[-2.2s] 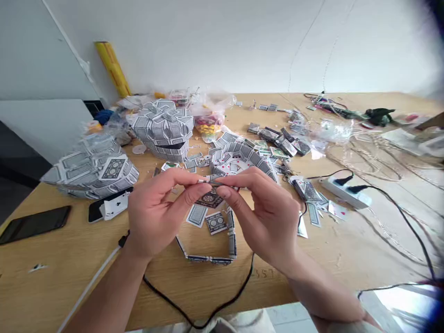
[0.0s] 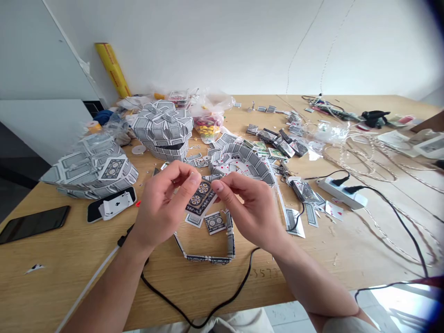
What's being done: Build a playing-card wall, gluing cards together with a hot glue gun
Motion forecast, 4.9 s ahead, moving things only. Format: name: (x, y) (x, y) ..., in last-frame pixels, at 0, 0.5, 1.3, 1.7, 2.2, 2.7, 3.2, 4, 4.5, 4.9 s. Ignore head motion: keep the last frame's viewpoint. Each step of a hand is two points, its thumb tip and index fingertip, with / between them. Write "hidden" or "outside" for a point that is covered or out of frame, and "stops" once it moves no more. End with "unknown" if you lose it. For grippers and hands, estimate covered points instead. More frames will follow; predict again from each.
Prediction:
two of hearts playing card: (200, 198) (198, 202) (197, 198) (195, 200) (196, 198) (199, 214) (188, 269) (176, 288) (173, 305) (180, 318)
left hand: (198, 176)/(199, 189) (197, 178)/(197, 194) (202, 177)/(202, 187) (198, 177)/(198, 190) (200, 177)/(199, 186) (207, 189)/(209, 173) (182, 279)/(194, 269) (186, 297)/(191, 286) (191, 312)/(190, 295) outside/(175, 280)
right hand: (211, 187)/(217, 203) (210, 189)/(217, 207) (208, 191)/(211, 202) (204, 191)/(207, 203) (203, 192)/(207, 204) (213, 197)/(225, 220) (200, 246)/(214, 278) (191, 287)/(202, 294) (192, 300)/(199, 319) (187, 292)/(203, 314)

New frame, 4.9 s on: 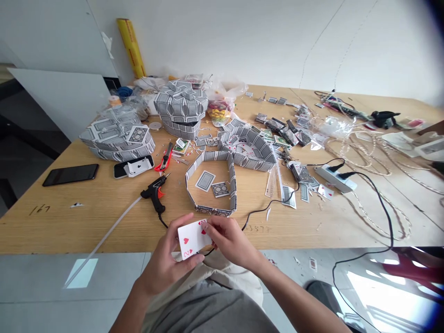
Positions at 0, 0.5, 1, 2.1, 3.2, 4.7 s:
two of hearts playing card: (194, 238) (171, 224) (178, 211) (183, 207) (183, 207) (186, 210)
left hand: (203, 250)/(190, 217) (182, 226)/(169, 212) (189, 216)/(174, 204) (194, 210)/(179, 200) (194, 209)/(178, 200) (193, 210)/(182, 203)
right hand: (200, 223)/(210, 240) (193, 206)/(194, 200) (207, 195)/(206, 195) (206, 200)/(204, 199) (206, 199)/(205, 200) (208, 203)/(205, 195)

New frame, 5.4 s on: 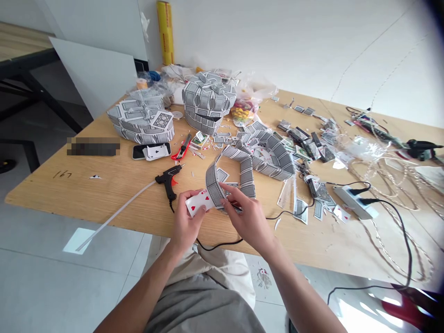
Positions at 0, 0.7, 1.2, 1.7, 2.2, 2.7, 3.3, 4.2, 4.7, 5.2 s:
two of hearts playing card: (200, 203) (199, 203) (200, 204) (199, 207) (200, 208) (204, 207) (216, 225) hidden hidden hidden
ring-shaped playing-card wall: (230, 178) (229, 178) (229, 178) (229, 180) (229, 180) (230, 181) (235, 188) (232, 185) stops
left hand: (207, 205)/(197, 195) (206, 204)/(196, 194) (206, 206)/(203, 194) (202, 202)/(203, 199) (202, 204)/(204, 199) (206, 206)/(207, 200) (200, 218)/(221, 208) (218, 215)/(217, 220) (217, 213)/(222, 217) (219, 213)/(224, 214)
right hand: (224, 200)/(219, 185) (223, 202)/(217, 186) (222, 202)/(215, 187) (222, 202)/(215, 189) (220, 204)/(211, 192) (221, 208)/(212, 196) (230, 229)/(229, 213) (236, 224)/(230, 210) (233, 215)/(231, 217) (232, 216)/(227, 216)

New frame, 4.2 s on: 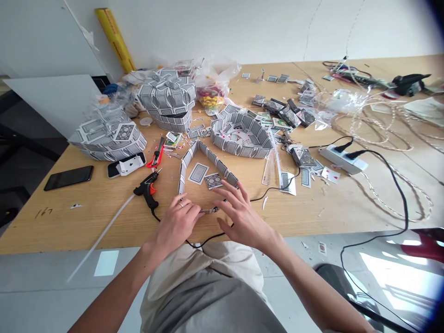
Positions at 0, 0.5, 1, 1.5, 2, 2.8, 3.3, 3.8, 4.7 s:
left hand: (200, 212)/(200, 217) (196, 211)/(201, 213) (199, 210)/(202, 209) (199, 210)/(204, 209) (200, 211)/(204, 207) (200, 208)/(200, 211) (201, 210)/(202, 207) (199, 216)/(203, 211) (201, 214)/(205, 213)
right hand: (220, 215)/(209, 204) (213, 208)/(209, 211) (212, 209)/(206, 211) (210, 208)/(206, 208) (209, 208)/(202, 207) (208, 208)/(204, 210) (206, 208)/(204, 207) (208, 215)/(206, 211) (211, 215)/(209, 214)

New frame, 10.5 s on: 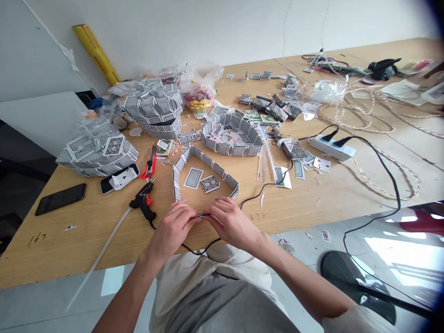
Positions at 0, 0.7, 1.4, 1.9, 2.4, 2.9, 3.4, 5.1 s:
left hand: (198, 217)/(198, 219) (200, 217)/(194, 219) (200, 218)/(195, 220) (200, 216)/(196, 220) (198, 214)/(196, 213) (191, 220)/(192, 217) (192, 219)/(194, 222) (184, 208)/(179, 220)
right hand: (205, 216)/(203, 219) (206, 216)/(203, 220) (206, 216)/(203, 219) (206, 216)/(203, 218) (206, 216)/(202, 219) (204, 217)/(202, 218) (202, 218)/(195, 222) (191, 211)/(192, 218)

